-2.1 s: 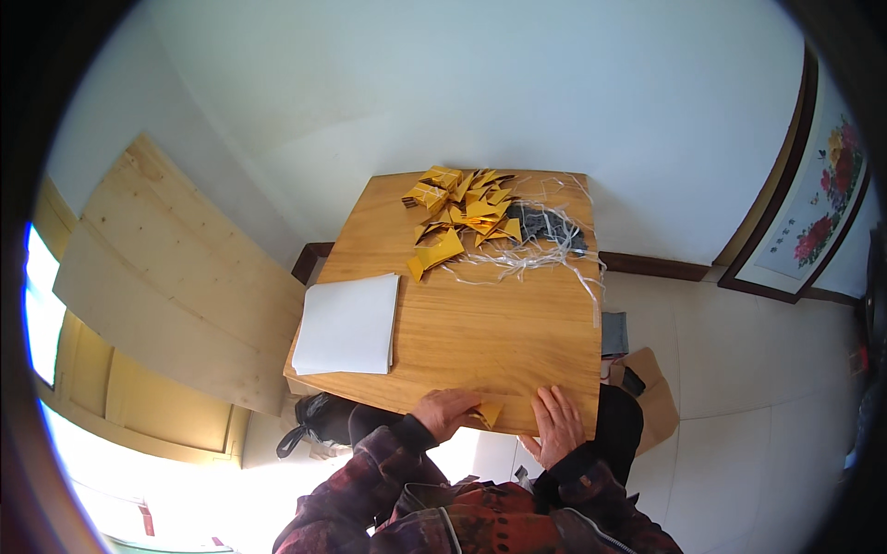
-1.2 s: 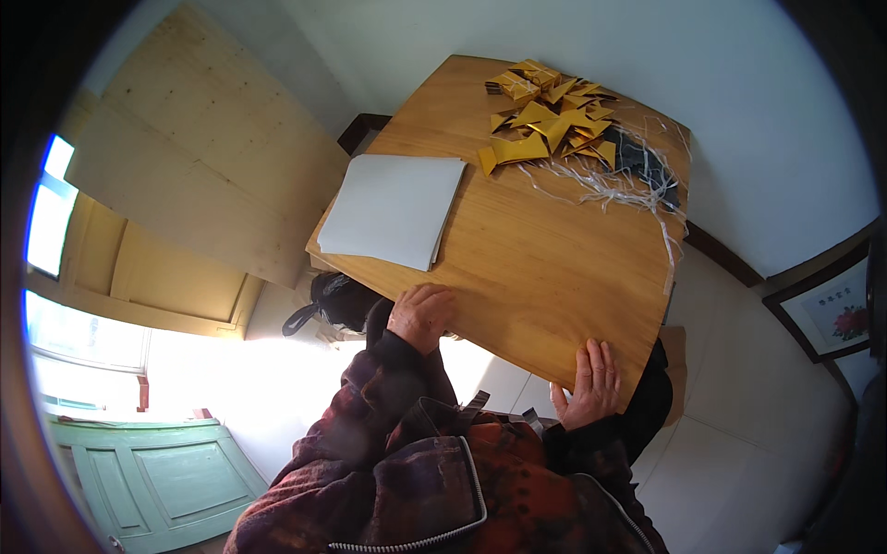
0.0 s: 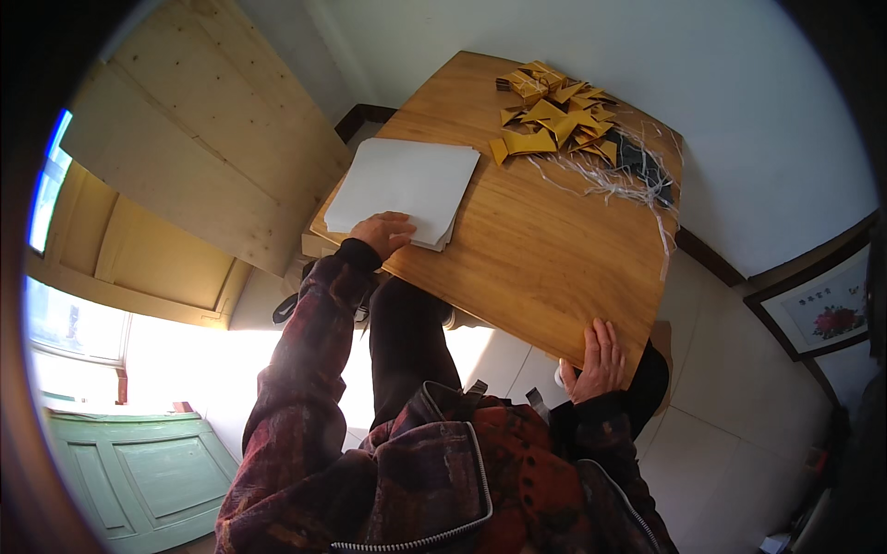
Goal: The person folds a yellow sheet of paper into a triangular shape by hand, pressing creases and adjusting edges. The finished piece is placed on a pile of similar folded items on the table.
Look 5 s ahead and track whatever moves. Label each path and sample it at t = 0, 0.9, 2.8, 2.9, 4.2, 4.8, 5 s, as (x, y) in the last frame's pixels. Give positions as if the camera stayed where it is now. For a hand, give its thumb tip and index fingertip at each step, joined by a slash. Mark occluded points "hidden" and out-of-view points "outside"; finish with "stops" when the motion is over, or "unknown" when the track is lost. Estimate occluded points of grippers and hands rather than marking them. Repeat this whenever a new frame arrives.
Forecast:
gold foil sheet with white back: (405, 190) (404, 186) (571, 294) (571, 295) (566, 299) (572, 297) (572, 294)
left hand: (405, 239)/(410, 231) (408, 231)/(403, 229) (511, 345)/(531, 325) (500, 339)/(519, 321) (500, 255)/(490, 263) (489, 267)/(479, 273) (488, 266)/(479, 270)
right hand: (565, 359)/(590, 329) (566, 362)/(590, 330) (598, 359)/(601, 357) (599, 360)/(602, 357) (621, 317)/(630, 316) (621, 330)/(626, 328) (622, 328)/(625, 323)

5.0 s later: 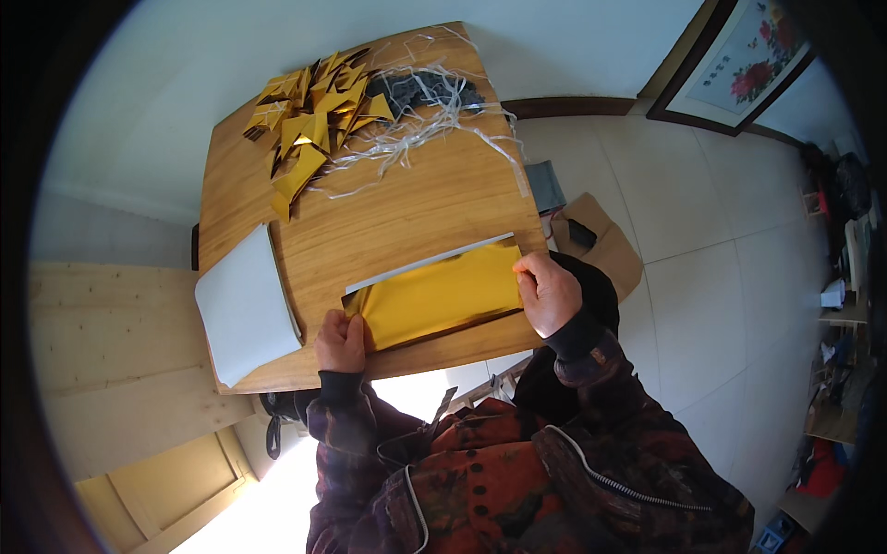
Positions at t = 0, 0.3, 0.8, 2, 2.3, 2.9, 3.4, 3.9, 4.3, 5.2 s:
right hand: (521, 273)/(520, 267) (519, 277)/(517, 259) (521, 277)/(517, 254) stops

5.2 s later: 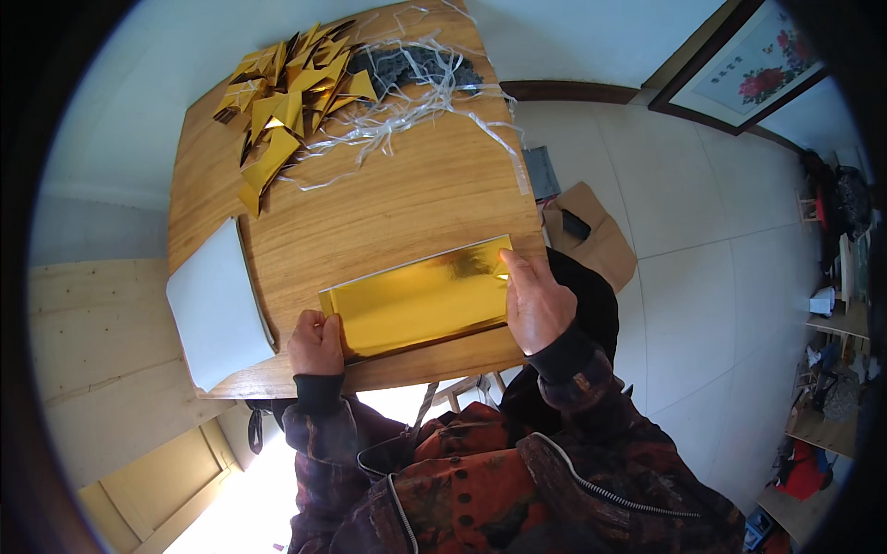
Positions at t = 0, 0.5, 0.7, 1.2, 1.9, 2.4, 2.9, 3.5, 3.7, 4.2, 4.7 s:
left hand: (330, 317)/(326, 329) (333, 311)/(328, 321) (333, 307)/(327, 317) (338, 298)/(334, 307) (396, 310)/(387, 278) (511, 350)/(487, 283) (508, 357)/(488, 290) (507, 350)/(489, 286) (479, 346)/(454, 284) (392, 333)/(350, 288) (497, 328)/(483, 274)
right hand: (514, 283)/(507, 255) (508, 276)/(507, 248) (508, 272)/(508, 250) (508, 272)/(507, 244) (490, 284)/(504, 244) (494, 282)/(501, 245) (497, 279)/(503, 245) stops

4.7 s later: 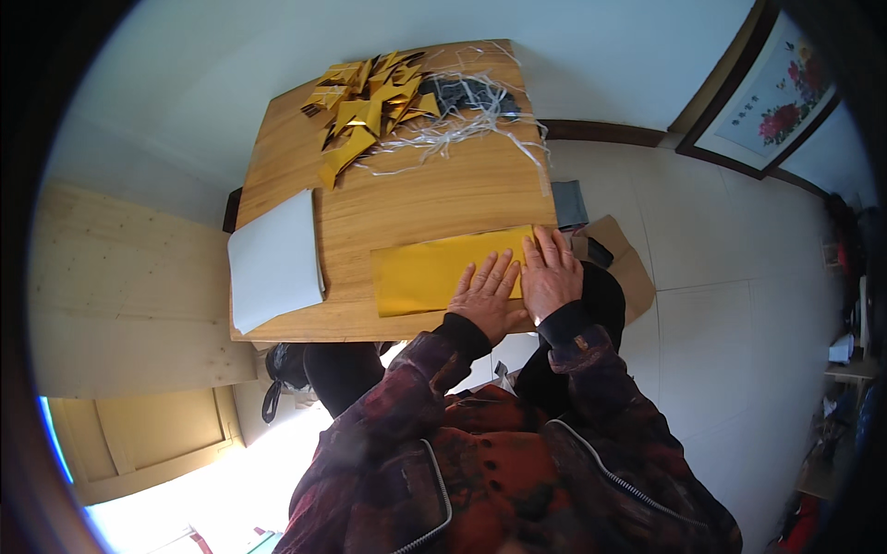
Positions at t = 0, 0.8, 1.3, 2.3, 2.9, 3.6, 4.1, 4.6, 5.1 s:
gold foil sheet with white back: (455, 270) (455, 270) (456, 270) (460, 271) (447, 269) (450, 283) (448, 285) (444, 285) (449, 259)
left hand: (516, 311)/(509, 264) (437, 312)/(415, 268) (434, 314)/(411, 270) (443, 286)/(421, 246) (460, 314)/(448, 267) (463, 343)/(461, 288) (485, 342)/(490, 293) (483, 348)/(486, 292) (448, 293)/(432, 250)
right hand: (526, 269)/(529, 239) (474, 289)/(480, 252) (433, 297)/(444, 252) (486, 281)/(506, 231) (503, 258)/(510, 225) (544, 299)/(542, 271) (536, 301)/(530, 278) (487, 317)/(488, 282) (486, 300)/(483, 258)

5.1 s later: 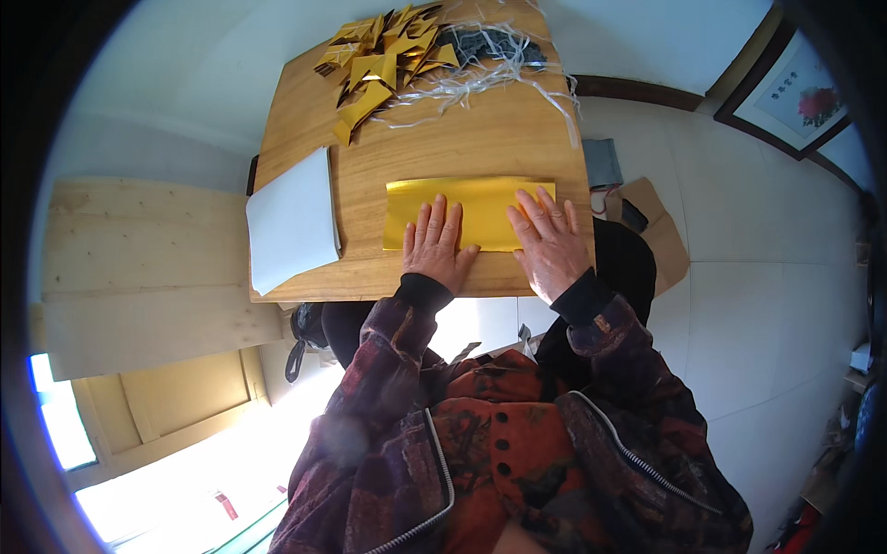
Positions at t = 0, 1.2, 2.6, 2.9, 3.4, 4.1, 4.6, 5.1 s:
left hand: (471, 251)/(454, 205) (506, 269)/(495, 214) (490, 251)/(491, 245) (484, 234)/(480, 238) (489, 227)/(477, 236) (486, 227)/(471, 235) (485, 228)/(470, 235) (480, 228)/(471, 226)
right hand: (511, 259)/(508, 214) (531, 202)/(529, 167) (553, 245)/(552, 229) (553, 236)/(556, 230) (534, 250)/(541, 229) (494, 291)/(504, 233) stops

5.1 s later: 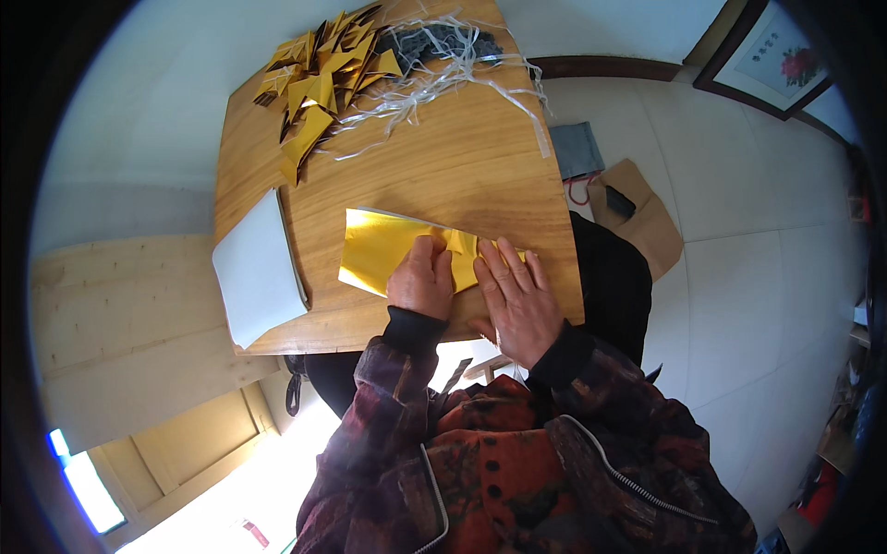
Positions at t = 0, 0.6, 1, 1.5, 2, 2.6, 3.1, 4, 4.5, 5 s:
gold foil sheet with white back: (423, 253) (424, 251) (430, 247) (431, 244) (428, 243) (428, 241) (426, 242) (459, 290) (468, 267) (463, 267)
left hand: (451, 257)/(440, 255) (464, 334)/(447, 283) (446, 320)/(450, 281) (445, 320)/(451, 279) (449, 315)/(451, 280) (456, 321)/(453, 279) (469, 266)/(469, 230) (428, 254)/(421, 234) (433, 261)/(427, 239) (424, 276)/(396, 233)
right hand: (476, 324)/(480, 263) (478, 308)/(485, 252) (465, 275)/(491, 223) (551, 235)/(573, 193) (449, 281)/(446, 242) (514, 258)/(520, 211) (529, 330)/(527, 317) (495, 308)/(487, 304) (448, 298)/(444, 243) (449, 298)/(454, 229)

